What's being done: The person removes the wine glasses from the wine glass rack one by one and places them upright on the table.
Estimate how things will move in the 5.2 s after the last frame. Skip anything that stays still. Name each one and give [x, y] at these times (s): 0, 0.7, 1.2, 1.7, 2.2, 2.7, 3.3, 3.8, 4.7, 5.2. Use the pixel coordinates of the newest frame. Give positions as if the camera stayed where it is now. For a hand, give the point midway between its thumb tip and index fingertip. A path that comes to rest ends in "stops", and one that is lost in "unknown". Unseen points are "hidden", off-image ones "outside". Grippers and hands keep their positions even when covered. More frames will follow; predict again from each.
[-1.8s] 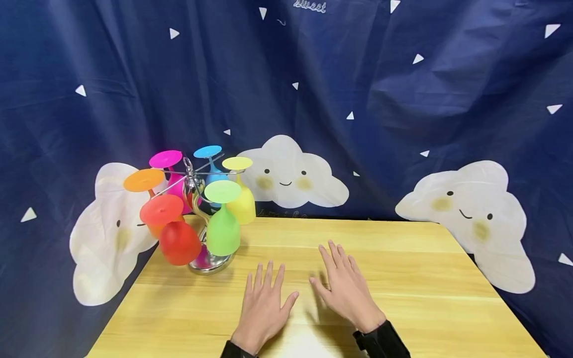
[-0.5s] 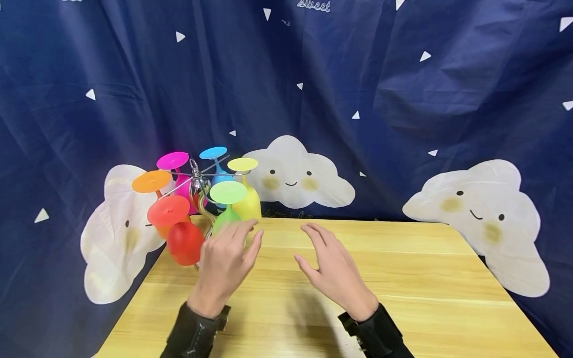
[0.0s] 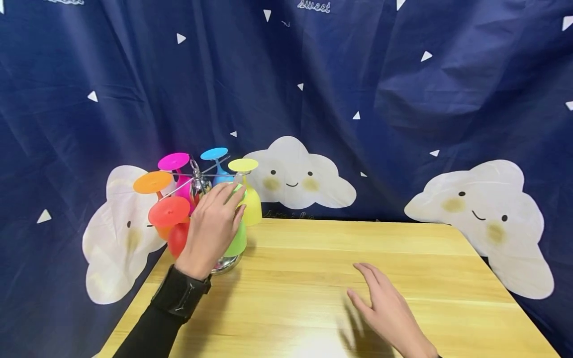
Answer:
green plastic wine glass: [236, 233] [229, 233] [236, 221] [250, 215] [284, 223] [308, 242] [315, 267] [311, 276] [317, 281] [345, 267]
left hand: [243, 198] [218, 201] [215, 191] [235, 184] [262, 186] [263, 210] [297, 279] [305, 299] [305, 301] [298, 298]
right hand: [350, 278] [375, 297] [375, 301] [381, 304] [381, 304] [379, 302] [369, 294] [329, 292] [314, 298] [339, 285]

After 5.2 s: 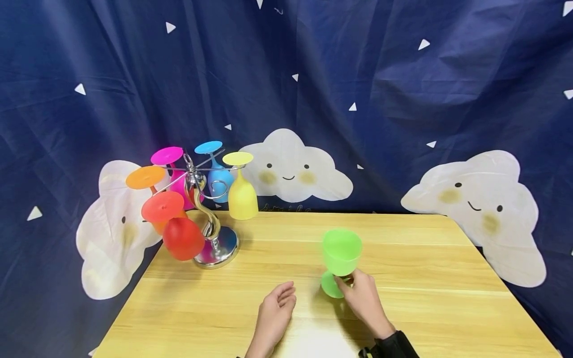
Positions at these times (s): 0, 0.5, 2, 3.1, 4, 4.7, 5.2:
green plastic wine glass: [340, 261] [376, 252] [465, 238] stops
left hand: [295, 291] [284, 296] [283, 298] [274, 275] [264, 177] [246, 165] [248, 168]
right hand: [335, 278] [369, 270] [458, 257] [456, 275] [377, 291] [374, 295] [375, 295]

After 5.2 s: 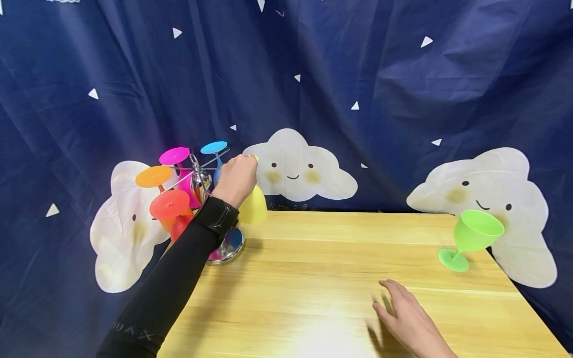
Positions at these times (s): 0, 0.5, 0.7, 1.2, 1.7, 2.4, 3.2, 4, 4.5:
yellow plastic wine glass: [252, 198] [242, 198] [237, 196] [237, 182] [251, 173] [294, 179] [313, 190] [323, 249] [330, 259]
left hand: [250, 167] [234, 170] [224, 169] [222, 155] [237, 149] [261, 149] [292, 210] [320, 269] [323, 281]

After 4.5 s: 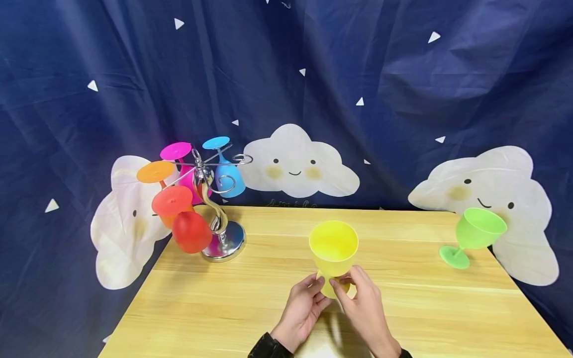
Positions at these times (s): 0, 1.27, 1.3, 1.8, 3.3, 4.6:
yellow plastic wine glass: [334, 257] [373, 254] [378, 254] [430, 259] [497, 266] [499, 264]
left hand: [327, 278] [305, 282] [302, 281] [281, 272] stops
right hand: [333, 280] [370, 273] [373, 273] [426, 277] [484, 287] [504, 292]

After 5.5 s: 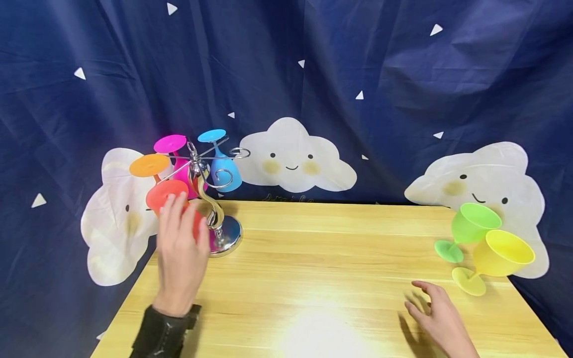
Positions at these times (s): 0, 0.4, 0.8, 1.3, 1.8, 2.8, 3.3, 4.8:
red plastic wine glass: [184, 215] [184, 219] [179, 218] [193, 209] [217, 214] [278, 245] [293, 247] [327, 275]
left hand: [200, 210] [171, 197] [158, 191] [176, 181] [192, 186] [238, 230] [282, 268] [313, 300]
right hand: [412, 295] [404, 290] [400, 287] [399, 288] [399, 288] [385, 287] [359, 286] [323, 294]

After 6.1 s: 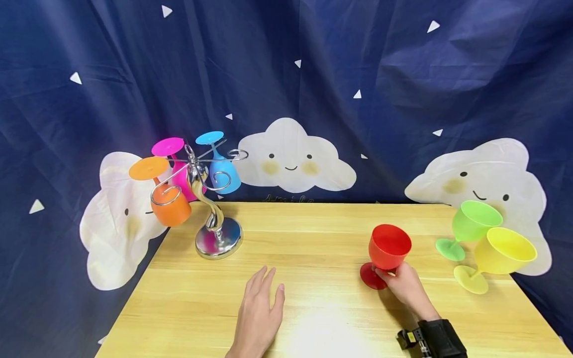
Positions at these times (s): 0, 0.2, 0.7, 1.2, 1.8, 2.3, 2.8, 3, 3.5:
red plastic wine glass: [387, 254] [394, 249] [413, 233] [430, 228] [436, 226] stops
left hand: [278, 279] [280, 280] [283, 283] [285, 284] [284, 287] [282, 288] [272, 287] [264, 284] [206, 263]
right hand: [378, 269] [385, 265] [405, 249] [420, 244] [427, 242] [427, 244] [428, 254] [418, 261] [411, 283]

